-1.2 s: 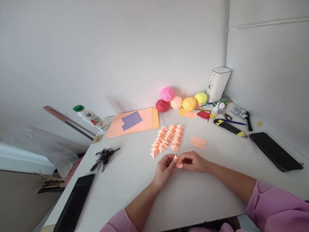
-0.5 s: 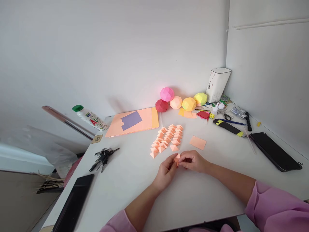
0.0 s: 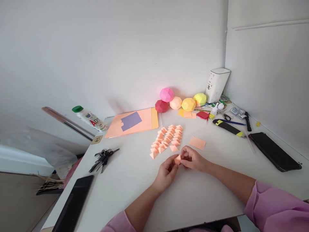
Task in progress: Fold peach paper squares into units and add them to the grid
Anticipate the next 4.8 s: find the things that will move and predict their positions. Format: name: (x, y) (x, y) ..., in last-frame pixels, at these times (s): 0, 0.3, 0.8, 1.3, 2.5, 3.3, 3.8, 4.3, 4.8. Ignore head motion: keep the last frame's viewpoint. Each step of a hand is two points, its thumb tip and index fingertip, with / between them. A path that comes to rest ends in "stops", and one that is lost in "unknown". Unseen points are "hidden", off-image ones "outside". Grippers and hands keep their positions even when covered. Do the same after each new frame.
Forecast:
folded peach paper unit: (178, 160) (178, 159) (180, 163) (179, 162) (177, 163) (176, 159) (176, 160) (175, 157) (173, 153)
left hand: (178, 165)/(179, 156) (178, 164)/(178, 155) (179, 168)/(181, 158) (178, 167)/(179, 156) (175, 159)/(177, 155) (173, 158)/(177, 157) (173, 158)/(175, 158) (169, 158)/(171, 157) (180, 170)/(185, 167)
right hand: (181, 162)/(183, 157) (180, 165)/(183, 165) (183, 168)/(187, 167) (184, 166)/(188, 165) (182, 164)/(177, 162) (180, 160)/(180, 163) (180, 161)/(181, 164) (180, 157)/(180, 162) (178, 152)/(177, 157)

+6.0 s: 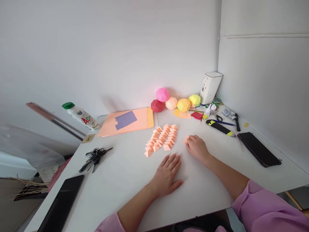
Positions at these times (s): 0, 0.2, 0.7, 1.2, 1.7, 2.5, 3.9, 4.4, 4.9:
peach paper square: (189, 139) (189, 139) (184, 146) (172, 158) stops
left hand: (182, 183)/(184, 162) (182, 182)/(184, 161) (181, 178)/(183, 161) (170, 156)/(172, 156) (167, 155)/(168, 158) (173, 158)/(173, 159) (172, 157)/(173, 159) (172, 157)/(173, 159) (173, 161)/(174, 160)
right hand: (187, 143)/(187, 143) (188, 142)/(187, 144) (179, 146)/(179, 147) (176, 161)/(175, 160) (174, 165)/(171, 161) (174, 155)/(175, 156) stops

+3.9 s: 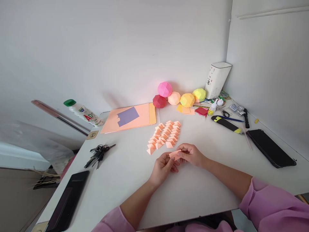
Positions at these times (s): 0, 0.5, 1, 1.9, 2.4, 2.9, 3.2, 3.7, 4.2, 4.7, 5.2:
left hand: (175, 156)/(176, 157) (175, 156)/(176, 157) (177, 159)/(177, 158) (177, 159)/(176, 157) (177, 161)/(177, 158) (175, 158)/(174, 156) (175, 156)/(174, 155) (176, 159)/(177, 159) (177, 160)/(178, 161) (178, 161)/(177, 165) (177, 160)/(176, 162)
right hand: (178, 153)/(177, 153) (177, 153)/(177, 154) (177, 154)/(177, 154) (178, 160)/(174, 151) (180, 160)/(175, 152) (181, 156)/(178, 149) (180, 156)/(177, 149) (177, 154)/(180, 158) (178, 155)/(182, 159) (178, 156)/(182, 159) (179, 162)/(180, 164)

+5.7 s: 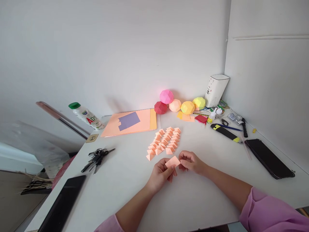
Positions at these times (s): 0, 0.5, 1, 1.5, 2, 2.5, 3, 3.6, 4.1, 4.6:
left hand: (175, 165)/(174, 166) (176, 166)/(174, 168) (176, 165)/(175, 168) (172, 161)/(174, 165) (169, 159)/(174, 164) (172, 161)/(173, 163) (172, 161)/(174, 164) (176, 164)/(175, 166) stops
right hand: (180, 164)/(181, 164) (180, 169)/(178, 169) (177, 166)/(179, 167) (177, 165)/(182, 166) (176, 166)/(180, 167) (176, 166)/(178, 162) (176, 171)/(177, 170) (177, 164)/(176, 166) stops

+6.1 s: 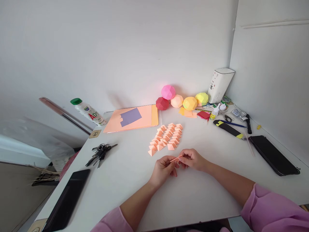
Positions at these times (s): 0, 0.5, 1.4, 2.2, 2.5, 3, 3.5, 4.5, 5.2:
left hand: (177, 160)/(178, 162) (179, 163)/(177, 167) (180, 164)/(177, 170) (179, 168)/(176, 172) (179, 168)/(175, 170) (178, 167)/(174, 169) (179, 169)/(176, 171) (179, 168)/(176, 170) (177, 170)/(175, 171)
right hand: (179, 159)/(180, 162) (179, 160)/(181, 163) (181, 166)/(182, 165) (185, 166)/(183, 166) (185, 166)/(183, 165) (181, 164)/(182, 163) stops

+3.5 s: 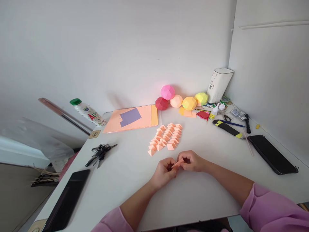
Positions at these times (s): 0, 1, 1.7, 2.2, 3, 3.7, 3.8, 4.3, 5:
peach paper square: (178, 164) (176, 164) (178, 162) (178, 160) (176, 157) (175, 157) (176, 158) (176, 160) (176, 164)
left hand: (178, 169)/(175, 171) (178, 168)/(176, 170) (176, 170)/(175, 171) (175, 167)/(174, 168) (174, 158)/(169, 156) (173, 158)/(174, 158) (173, 159)/(174, 160) (175, 157)/(175, 164) (175, 158)/(172, 163)
right hand: (182, 166)/(183, 165) (180, 166)/(182, 166) (182, 165)/(182, 165) (181, 162)/(179, 163) (179, 160)/(183, 161) (180, 158)/(183, 158) (179, 158)/(181, 158) (179, 160)/(182, 162) (181, 165)/(186, 165)

